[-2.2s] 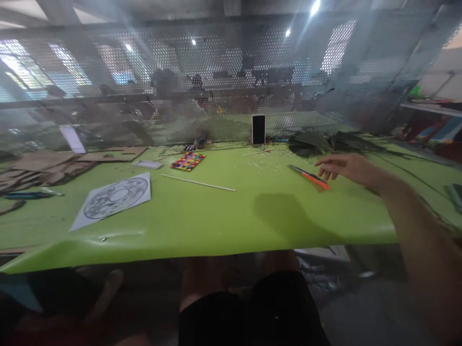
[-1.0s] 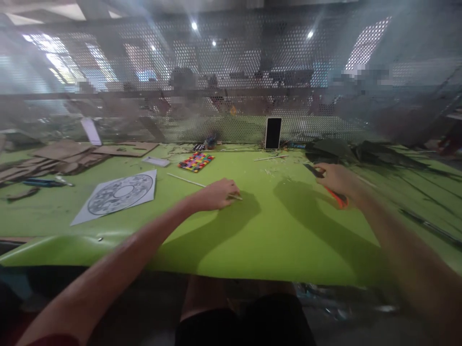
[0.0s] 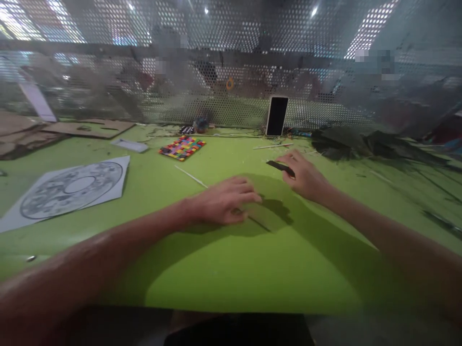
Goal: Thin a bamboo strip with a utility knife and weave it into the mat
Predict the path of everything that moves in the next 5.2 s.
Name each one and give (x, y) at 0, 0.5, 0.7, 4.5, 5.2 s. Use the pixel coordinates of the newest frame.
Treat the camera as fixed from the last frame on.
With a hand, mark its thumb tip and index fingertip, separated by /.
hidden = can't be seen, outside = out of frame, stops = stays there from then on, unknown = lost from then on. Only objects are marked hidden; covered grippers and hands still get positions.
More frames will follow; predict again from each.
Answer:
thin bamboo strip: (217, 193) (227, 204) (225, 207) (247, 183) (244, 196)
orange utility knife: (287, 170) (281, 185) (279, 189) (291, 188) (283, 186)
left hand: (249, 210)/(260, 204) (183, 173)/(189, 174) (187, 174)/(188, 175) (199, 170)/(199, 171) (204, 171)/(205, 174)
right hand: (284, 171)/(275, 162) (277, 185)/(270, 179) (273, 188)/(267, 183) unknown

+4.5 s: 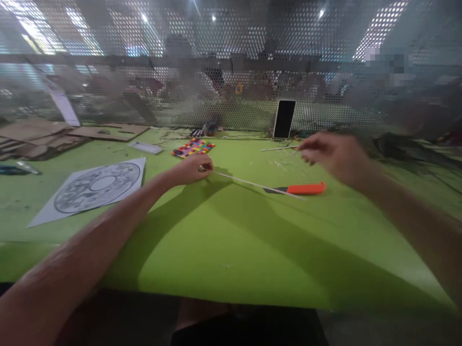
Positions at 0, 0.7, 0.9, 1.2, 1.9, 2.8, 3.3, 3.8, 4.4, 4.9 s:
thin bamboo strip: (254, 185) (252, 196) (261, 213) (273, 226) (244, 259) (258, 261) stops
orange utility knife: (299, 189) (291, 187) (282, 192) (276, 202) (270, 209) (259, 201) stops
left hand: (210, 171)/(209, 172) (215, 172)/(215, 175) (219, 175)/(219, 178) (227, 181)/(228, 184) (235, 190)/(238, 191) (238, 194)/(241, 196) stops

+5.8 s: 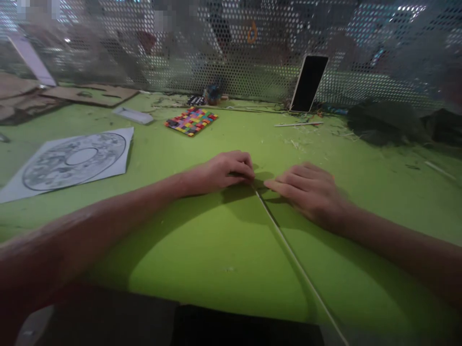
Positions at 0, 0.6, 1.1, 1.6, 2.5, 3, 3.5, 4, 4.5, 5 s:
thin bamboo strip: (295, 258) (295, 264) (307, 258) (302, 254) (305, 248) (305, 249) (306, 254) (312, 243) (308, 239) (301, 247)
orange utility knife: (271, 186) (282, 176) (280, 176) (281, 175) (283, 175) (285, 173) (280, 175) (283, 176) (287, 173) (289, 175)
right hand: (279, 187)/(266, 184) (273, 181)/(260, 183) (271, 181)/(255, 184) (270, 181)/(255, 184) (272, 179)/(255, 182) (276, 180)/(260, 180) (269, 182)/(255, 185) (273, 180)/(259, 181) (275, 180)/(262, 179) (279, 180)/(265, 179)

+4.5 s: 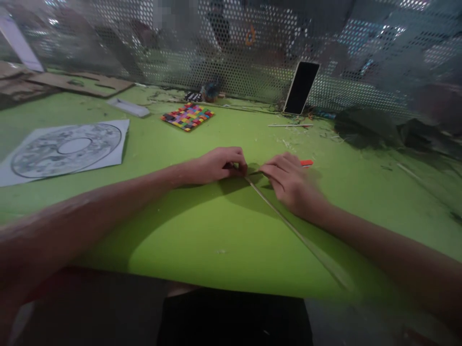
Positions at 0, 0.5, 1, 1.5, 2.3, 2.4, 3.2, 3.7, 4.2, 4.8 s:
thin bamboo strip: (293, 229) (287, 236) (289, 235) (288, 238) (288, 240) (288, 238) (286, 235) (287, 236) (281, 245) (279, 249)
right hand: (266, 175)/(254, 174) (270, 175)/(257, 174) (267, 176)/(254, 177) (263, 175)/(246, 177) (262, 176)/(244, 181) (263, 176)/(244, 181) (259, 178)/(248, 186) stops

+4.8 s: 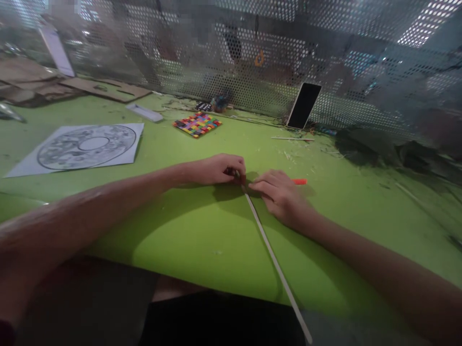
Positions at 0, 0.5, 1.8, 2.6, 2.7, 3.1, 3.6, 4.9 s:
thin bamboo strip: (274, 258) (281, 249) (273, 247) (252, 211) (251, 210) stops
orange utility knife: (274, 185) (267, 182) (266, 182) (265, 186) (266, 186) (263, 184) stops
left hand: (238, 179)/(243, 183) (239, 181)/(243, 183) (237, 169)/(241, 169) (308, 279)/(316, 274) (307, 277)/(315, 275) (308, 276)/(317, 273) (310, 277)/(320, 269) (298, 256)/(310, 290)

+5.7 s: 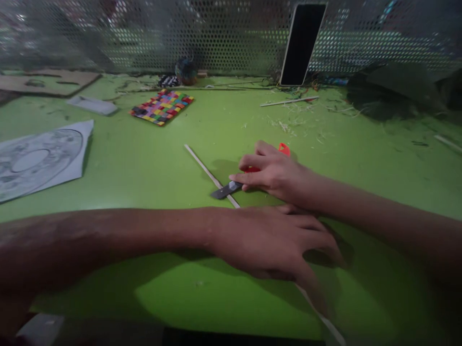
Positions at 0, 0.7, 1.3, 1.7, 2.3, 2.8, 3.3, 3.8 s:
orange utility knife: (248, 176) (232, 160) (262, 179) (259, 175) (254, 174) (245, 171) (248, 173) (256, 157)
left hand: (305, 272)/(310, 311) (302, 271)/(304, 307) (319, 299)/(327, 305) (326, 292)/(323, 306) (321, 296)/(317, 304) (313, 281)/(328, 304) (319, 303)/(314, 303) (313, 301)/(336, 300)
right hand: (242, 183)/(235, 185) (222, 165)/(222, 161) (261, 189)/(239, 183) (257, 214)/(237, 181) (249, 199)/(230, 179) (242, 173)/(222, 176) (239, 181)/(244, 174) (244, 163)/(247, 161)

